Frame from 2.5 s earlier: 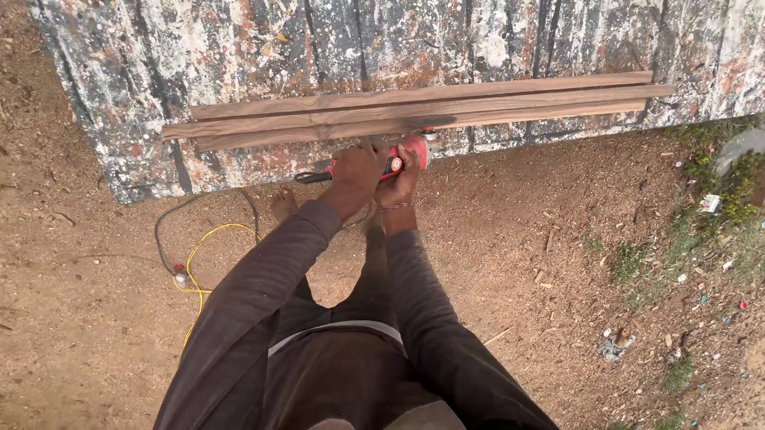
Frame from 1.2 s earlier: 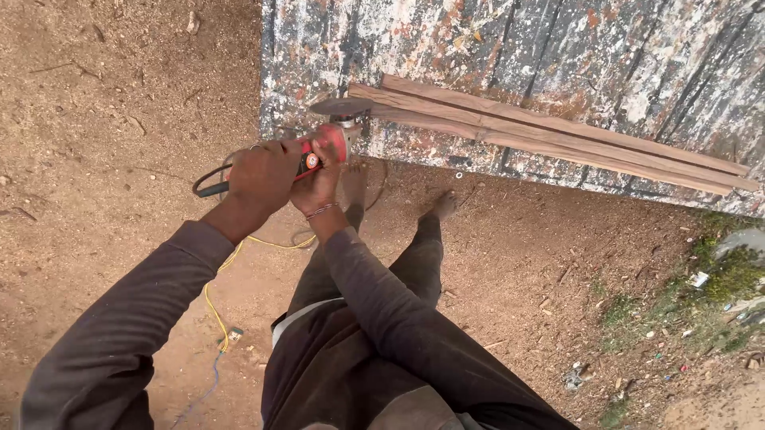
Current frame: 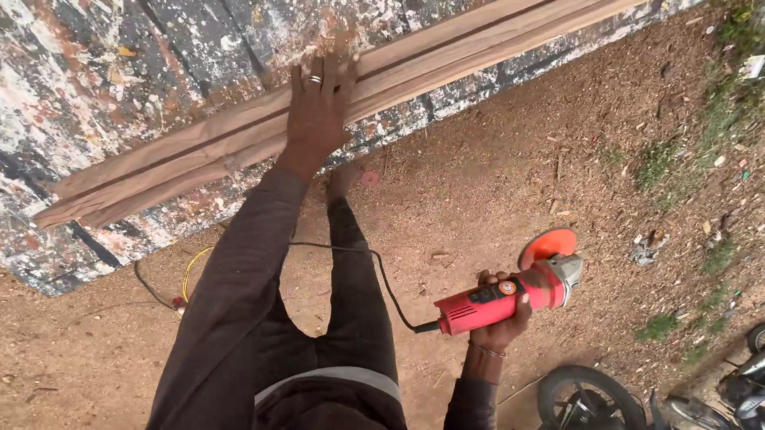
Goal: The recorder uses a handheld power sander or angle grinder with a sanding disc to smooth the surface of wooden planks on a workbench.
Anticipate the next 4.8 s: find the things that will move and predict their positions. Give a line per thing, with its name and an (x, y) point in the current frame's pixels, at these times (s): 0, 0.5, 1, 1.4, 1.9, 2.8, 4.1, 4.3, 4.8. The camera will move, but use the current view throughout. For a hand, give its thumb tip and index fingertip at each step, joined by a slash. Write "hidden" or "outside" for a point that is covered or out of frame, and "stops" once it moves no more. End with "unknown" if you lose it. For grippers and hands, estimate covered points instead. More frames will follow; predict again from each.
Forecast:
red angle grinder with orange disc: (520, 290) (504, 257) (423, 168) (365, 170) (167, 232) (272, 225) (120, 283) (135, 277) (120, 273)
long wooden plank: (341, 92) (360, 106) (287, 95) stops
left hand: (348, 129)/(349, 62) (320, 148)/(325, 79) (373, 198)/(358, 196) (379, 217)/(372, 188) (218, 260)/(223, 244) (302, 262)/(293, 228) (153, 313)/(183, 277) (162, 312)/(195, 275) (147, 307)/(184, 271)
right hand: (527, 297)/(515, 276) (505, 267)/(498, 244) (413, 190)/(410, 168) (348, 200)/(345, 183) (150, 277)/(146, 251) (269, 264)/(268, 245) (122, 314)/(129, 295) (133, 306)/(142, 287) (117, 303)/(122, 280)

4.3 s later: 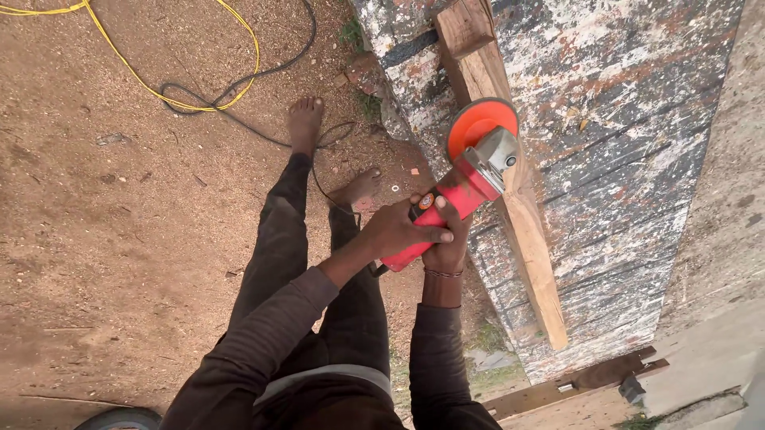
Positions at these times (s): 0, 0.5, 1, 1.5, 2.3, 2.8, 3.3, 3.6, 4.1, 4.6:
red angle grinder with orange disc: (461, 188) (470, 178) (480, 161) (482, 162) (506, 188) (500, 312) (511, 227) (487, 158) (492, 292) (487, 241)
left hand: (445, 237)/(428, 212) (455, 226)/(434, 204) (466, 213)/(444, 185) (463, 216)/(444, 195) (480, 234)/(460, 206) (483, 340)/(462, 308) (480, 255)/(464, 228) (460, 200)/(447, 181) (469, 317)/(445, 288) (463, 276)/(447, 248)
right hand: (440, 199)/(437, 183) (449, 187)/(450, 167) (461, 169)/(459, 156) (464, 176)/(464, 159) (492, 202)/(491, 187) (491, 313)/(487, 299) (502, 234)/(503, 218) (473, 181)/(480, 162) (484, 295)/(481, 283) (477, 253)/(479, 238)

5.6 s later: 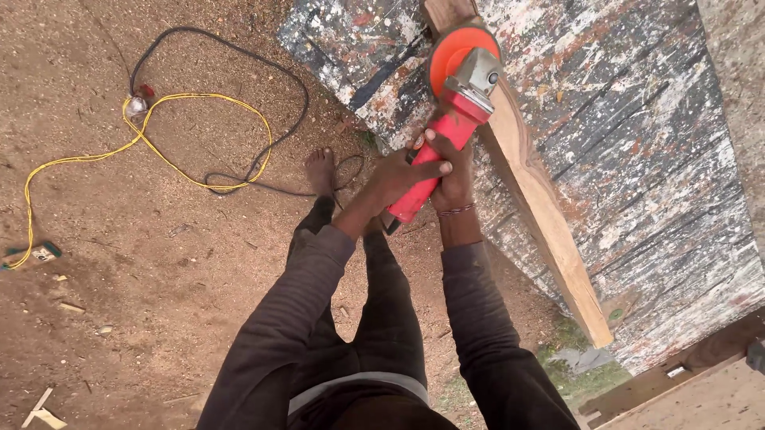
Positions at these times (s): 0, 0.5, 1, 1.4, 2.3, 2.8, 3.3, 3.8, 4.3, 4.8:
red angle grinder with orange disc: (452, 122) (480, 139) (544, 312) (554, 333) (560, 358) (527, 304) (547, 345) (562, 374) (572, 371) (567, 370)
left hand: (445, 169)/(433, 166) (471, 182)/(458, 178) (525, 335)/(508, 316) (537, 352)/(518, 321) (541, 374)/(524, 356) (500, 324)/(492, 310) (523, 359)/(514, 347) (539, 386)/(530, 372) (547, 386)/(539, 376) (546, 386)/(537, 374)
right hand: (434, 139)/(436, 125) (467, 151)/(466, 141) (541, 318)/(537, 307) (554, 336)/(551, 326) (561, 364)/(559, 354) (537, 327)/(537, 310) (558, 361)/(557, 346) (573, 387)/(570, 375) (583, 390)/(581, 375) (578, 388)/(576, 373)

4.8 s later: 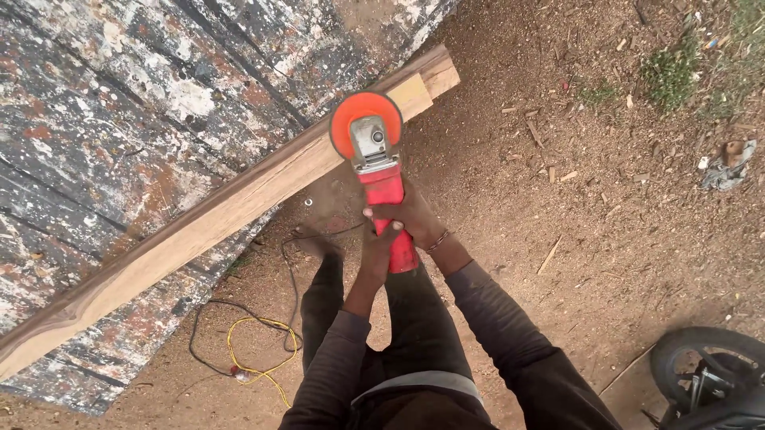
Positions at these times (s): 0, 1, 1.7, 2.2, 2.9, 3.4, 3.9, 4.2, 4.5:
red angle grinder with orange disc: (380, 182) (387, 188) (283, 259) (360, 203) (335, 235) (369, 209) (386, 204) (351, 198) (190, 298)
left hand: (403, 221)/(401, 212) (394, 231)/(391, 221) (314, 286)/(321, 275) (374, 244)/(371, 232) (357, 269)/(361, 261) (395, 241)/(393, 227) (410, 238)/(406, 228) (363, 242)/(362, 231) (217, 323)/(232, 304)
right hand: (375, 210)/(377, 178) (364, 223)/(366, 197) (275, 294)/(279, 251) (342, 236)/(343, 213) (319, 264)/(323, 243) (363, 231)/(366, 206) (377, 226)/(378, 205) (338, 222)/(338, 210) (173, 324)/(178, 306)

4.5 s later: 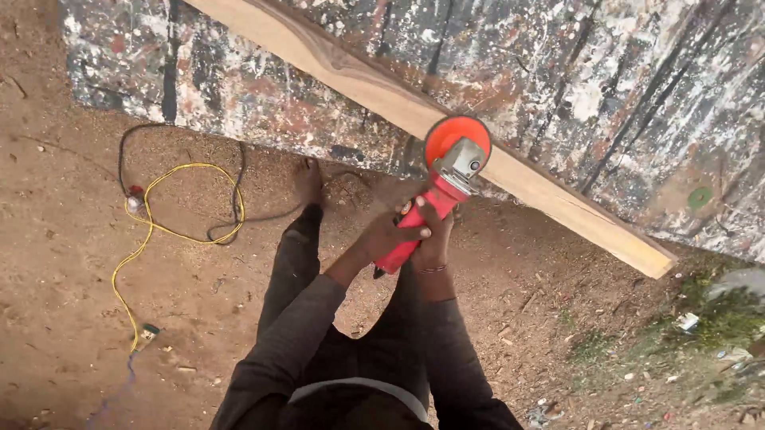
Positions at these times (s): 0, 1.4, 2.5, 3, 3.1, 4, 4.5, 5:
red angle grinder with orange disc: (439, 197) (632, 302) (212, 56) (285, 107) (347, 147) (596, 356) (538, 395) (565, 328)
long wooden plank: (412, 115) (412, 115) (412, 115) (412, 115) (412, 115) (439, 142) (412, 134) (422, 120)
left hand: (429, 235)/(421, 225) (621, 327)/(588, 306) (227, 104)/(254, 114) (291, 153)/(302, 145) (342, 189)/(348, 178) (465, 189)/(491, 134) (411, 154)/(420, 110) (434, 135)/(431, 97)
right hand: (424, 203)/(429, 192) (631, 299)/(619, 290) (177, 64)/(189, 55) (255, 119)/(263, 108) (320, 154)/(328, 144) (604, 356)/(588, 343) (541, 397)/(527, 382) (560, 334)/(553, 316)

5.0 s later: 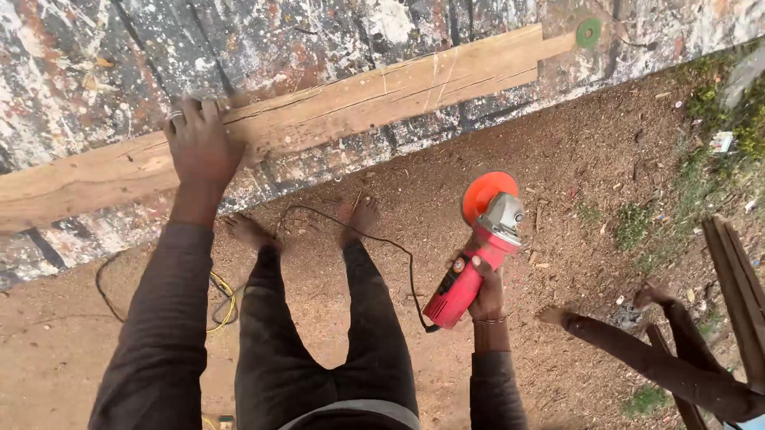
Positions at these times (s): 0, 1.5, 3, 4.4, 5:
red angle grinder with orange disc: (480, 251) outside (7, 243) outside (234, 220)
long wooden plank: (251, 131) (265, 97) stops
left hand: (246, 143)/(215, 112) (18, 283)/(54, 266) (41, 276)/(78, 254) (2, 275)/(53, 255) (249, 256)/(271, 248)
right hand: (474, 261)/(468, 244) outside outside outside (213, 236)/(217, 224)

